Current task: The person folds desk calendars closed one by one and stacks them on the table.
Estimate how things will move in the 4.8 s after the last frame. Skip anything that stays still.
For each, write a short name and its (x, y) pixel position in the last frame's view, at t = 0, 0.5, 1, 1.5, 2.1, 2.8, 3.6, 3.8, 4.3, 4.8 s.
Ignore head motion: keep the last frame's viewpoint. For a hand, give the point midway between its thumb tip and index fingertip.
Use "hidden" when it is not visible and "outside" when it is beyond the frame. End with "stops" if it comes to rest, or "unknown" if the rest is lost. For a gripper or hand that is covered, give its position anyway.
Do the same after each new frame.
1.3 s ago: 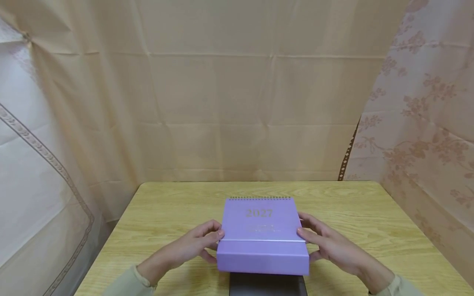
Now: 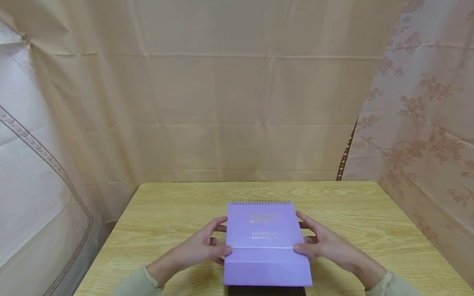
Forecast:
purple 2027 desk calendar: (265, 243) (265, 247) (266, 251) (269, 252) (271, 252) (267, 254) (264, 257) stops
left hand: (231, 233) (232, 238) (235, 242) (237, 243) (241, 244) (238, 247) (235, 251) stops
right hand: (297, 228) (294, 234) (294, 239) (295, 240) (298, 240) (293, 242) (289, 246) stops

